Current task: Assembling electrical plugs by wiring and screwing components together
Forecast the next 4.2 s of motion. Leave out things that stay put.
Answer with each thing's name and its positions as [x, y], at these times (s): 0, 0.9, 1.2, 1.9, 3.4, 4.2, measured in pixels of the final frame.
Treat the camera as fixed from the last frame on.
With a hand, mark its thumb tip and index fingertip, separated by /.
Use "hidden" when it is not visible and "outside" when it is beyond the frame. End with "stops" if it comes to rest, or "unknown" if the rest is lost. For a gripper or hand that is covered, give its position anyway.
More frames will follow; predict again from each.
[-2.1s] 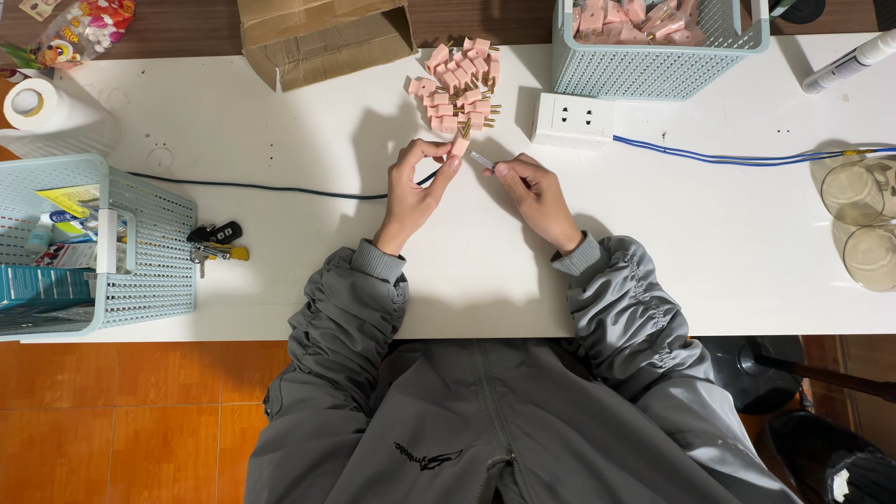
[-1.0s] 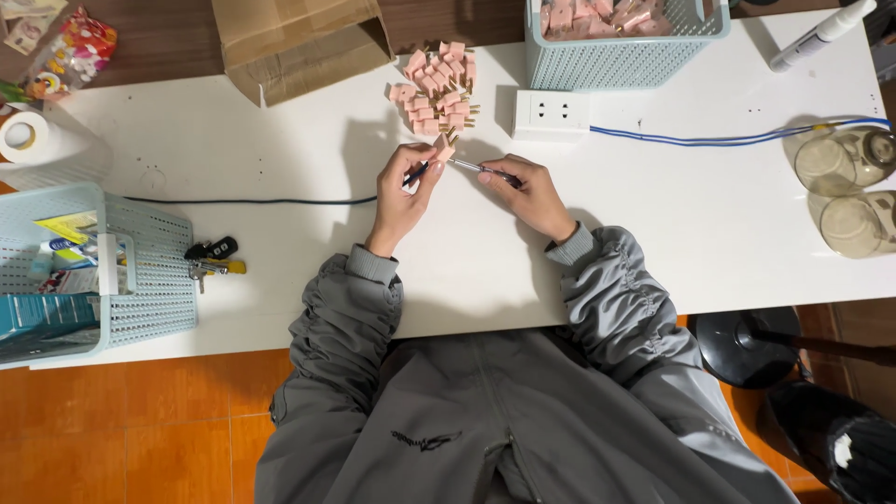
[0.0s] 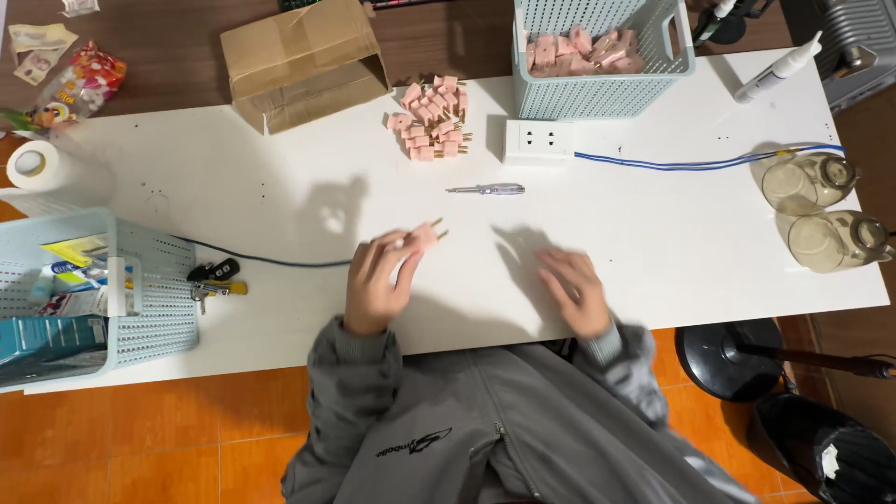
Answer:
pink plug with dark blue cord: [423, 235] [457, 256] [476, 269] [454, 198] [452, 218] [460, 211]
white socket box with blue wire: [539, 141] [539, 141] [539, 141] [529, 138] [467, 223] [473, 228]
left hand: [421, 253]/[419, 248] [445, 269]/[444, 264] [461, 278]/[462, 270] [441, 207]/[450, 207] [421, 212]/[443, 224] [466, 224]/[457, 200]
right hand: [543, 275]/[539, 256] [707, 389]/[669, 369] [555, 346]/[543, 334] [506, 170]/[530, 113] [456, 250]/[461, 189] [457, 247]/[459, 212]

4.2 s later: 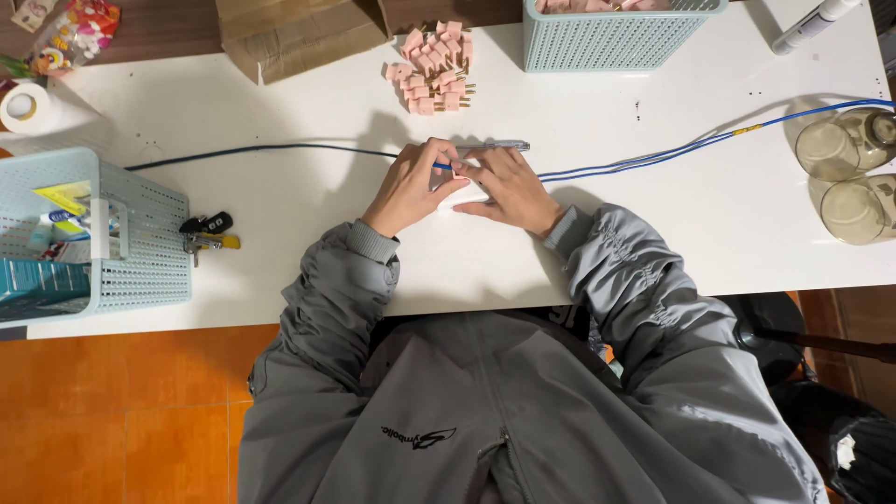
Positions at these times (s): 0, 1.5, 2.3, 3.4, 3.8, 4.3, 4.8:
pink plug with dark blue cord: [458, 169] [444, 145] stops
white socket box with blue wire: [472, 189] [464, 164] stops
left hand: [464, 184]/[455, 156] [445, 138]/[443, 148] stops
right hand: [455, 208]/[456, 170] [450, 187]/[451, 144] stops

